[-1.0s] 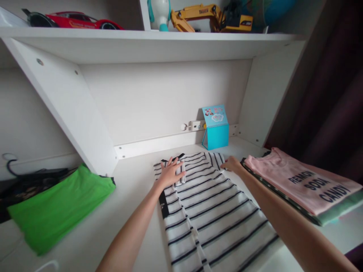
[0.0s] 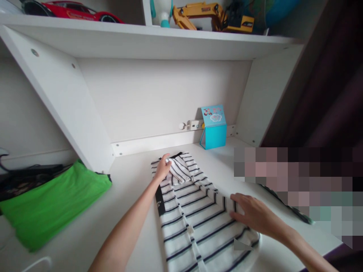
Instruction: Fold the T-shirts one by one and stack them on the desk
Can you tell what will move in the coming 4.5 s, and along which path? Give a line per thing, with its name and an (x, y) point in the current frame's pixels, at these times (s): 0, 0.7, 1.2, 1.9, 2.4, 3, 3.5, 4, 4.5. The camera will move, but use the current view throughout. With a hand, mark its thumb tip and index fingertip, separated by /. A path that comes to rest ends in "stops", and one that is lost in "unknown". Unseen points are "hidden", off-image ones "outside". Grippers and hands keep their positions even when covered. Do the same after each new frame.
white T-shirt with black stripes: (196, 212) (191, 209) (184, 198) (189, 209) (192, 212) (190, 212) (193, 216) (211, 244) (192, 202)
left hand: (171, 163)/(171, 156) (193, 172)/(193, 166) (239, 236)/(234, 204) (184, 169)/(185, 163) (182, 170)/(180, 161) (182, 171)/(176, 160) outside/(200, 237) outside (171, 180)/(167, 179)
right hand: (234, 209)/(230, 203) (204, 170)/(201, 173) (186, 153)/(186, 151) (213, 184)/(214, 184) (253, 245)/(244, 245) (234, 270)/(220, 222) outside/(224, 242) (267, 256)/(242, 236) (203, 172)/(204, 173)

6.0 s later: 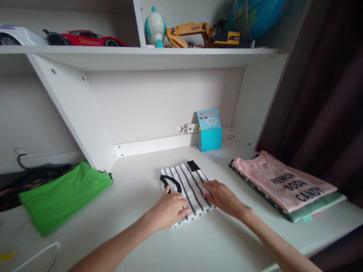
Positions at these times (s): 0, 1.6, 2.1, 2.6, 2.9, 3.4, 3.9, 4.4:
white T-shirt with black stripes: (187, 189) (202, 215) (268, 175) (279, 176) (276, 176) (271, 177) stops
green T-shirt: (64, 195) (64, 195) (64, 195) (64, 195) (64, 195) (64, 197) (62, 197) (205, 186)
left hand: (190, 210)/(188, 215) (178, 211)/(176, 198) (246, 186)/(231, 161) (275, 193)/(254, 168) (216, 194)/(213, 177) (104, 175)/(98, 182) (100, 174)/(94, 182) (238, 245)/(238, 256)
right hand: (206, 195)/(202, 190) (218, 193)/(217, 192) (274, 159)/(270, 151) (275, 160)/(276, 154) unknown

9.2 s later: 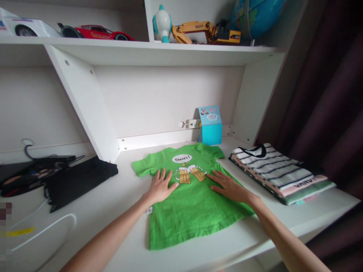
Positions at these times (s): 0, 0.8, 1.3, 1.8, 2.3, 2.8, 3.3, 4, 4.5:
green T-shirt: (192, 193) (193, 197) (194, 197) (193, 201) (197, 200) (196, 202) (202, 203) (207, 202) (208, 201)
left hand: (178, 183)/(171, 171) (163, 175)/(155, 166) (163, 174)/(156, 165) unknown
right hand: (212, 189)/(208, 175) (191, 157)/(191, 152) (203, 158)/(202, 155) (200, 171)/(201, 160) outside/(151, 226) outside (180, 266)/(170, 249) (202, 251)/(195, 249) (207, 247)/(202, 248)

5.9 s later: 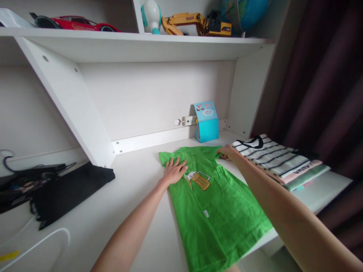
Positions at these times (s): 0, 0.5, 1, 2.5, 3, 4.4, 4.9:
green T-shirt: (210, 198) (208, 201) (205, 204) (202, 199) (203, 200) (205, 214) (207, 196)
left hand: (188, 167)/(186, 161) (168, 155)/(165, 150) (173, 161)/(174, 156) (170, 162)/(169, 157) (181, 164)/(172, 157) outside/(214, 263) (182, 177)/(182, 177)
right hand: (214, 148)/(216, 147) (176, 161)/(176, 154) (245, 214)/(239, 200) (182, 158)/(182, 153) (181, 159)/(184, 151) (253, 247)/(228, 232) (213, 166)/(217, 167)

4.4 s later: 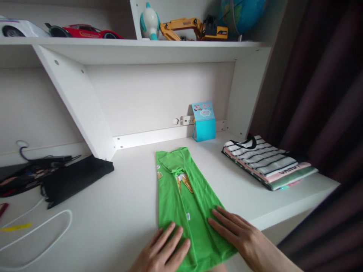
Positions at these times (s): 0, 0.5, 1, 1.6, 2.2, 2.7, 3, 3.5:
green T-shirt: (188, 204) (190, 188) (184, 185) (184, 183) (187, 186) (196, 186) (199, 188) (199, 188)
left hand: (171, 258)/(190, 244) (169, 171)/(170, 171) (163, 168)/(158, 169) (165, 163)/(166, 160) (160, 168)/(167, 165) (172, 174)/(176, 169) (174, 180)/(176, 178) (174, 169)/(174, 163)
right hand: (227, 234)/(205, 220) (199, 162)/(204, 164) (191, 159)/(192, 157) (194, 153)/(196, 153) (195, 184)/(189, 181) (200, 191)/(205, 192) (202, 188)/(202, 173) (214, 184)/(217, 175)

